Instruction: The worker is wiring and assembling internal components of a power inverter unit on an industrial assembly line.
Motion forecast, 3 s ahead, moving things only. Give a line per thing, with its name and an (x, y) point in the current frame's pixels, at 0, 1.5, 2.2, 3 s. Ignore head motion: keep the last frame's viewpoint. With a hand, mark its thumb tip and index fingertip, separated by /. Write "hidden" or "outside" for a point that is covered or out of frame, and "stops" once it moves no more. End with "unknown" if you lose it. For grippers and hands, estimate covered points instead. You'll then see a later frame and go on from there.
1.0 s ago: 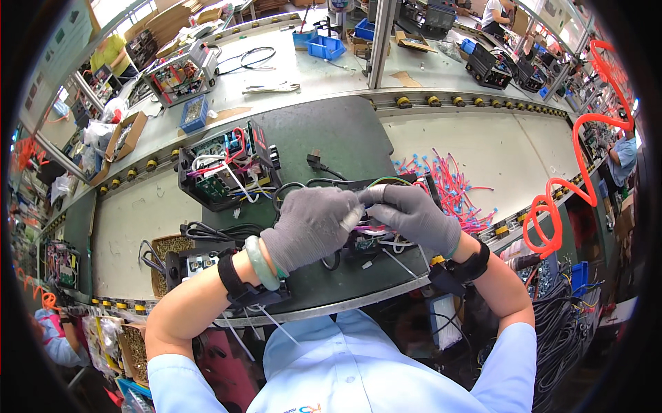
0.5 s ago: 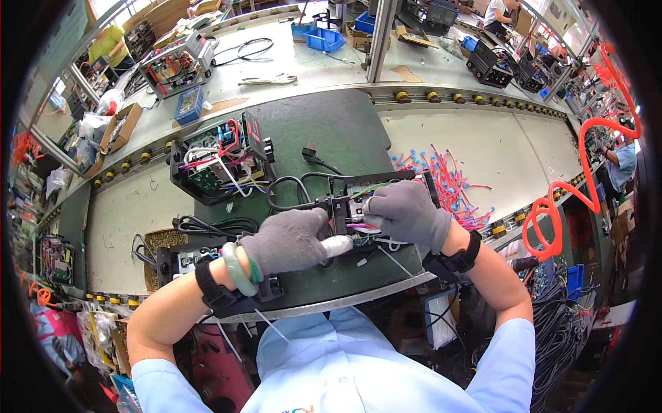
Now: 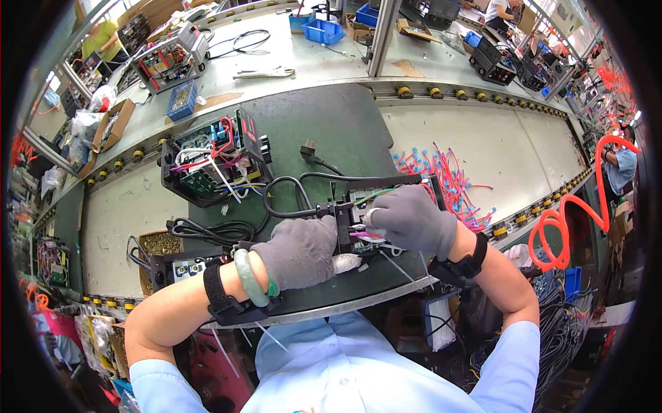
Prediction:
black power cord with colored wire ends: (142, 258) (152, 275) (173, 263) (133, 260)
left hand: (353, 263)/(321, 237) (149, 266)/(157, 260) (151, 239)/(144, 243) (153, 277)/(144, 264)
right hand: (377, 226)/(377, 223) (325, 284)/(320, 264) (308, 277)/(296, 261) (141, 277)/(142, 261)

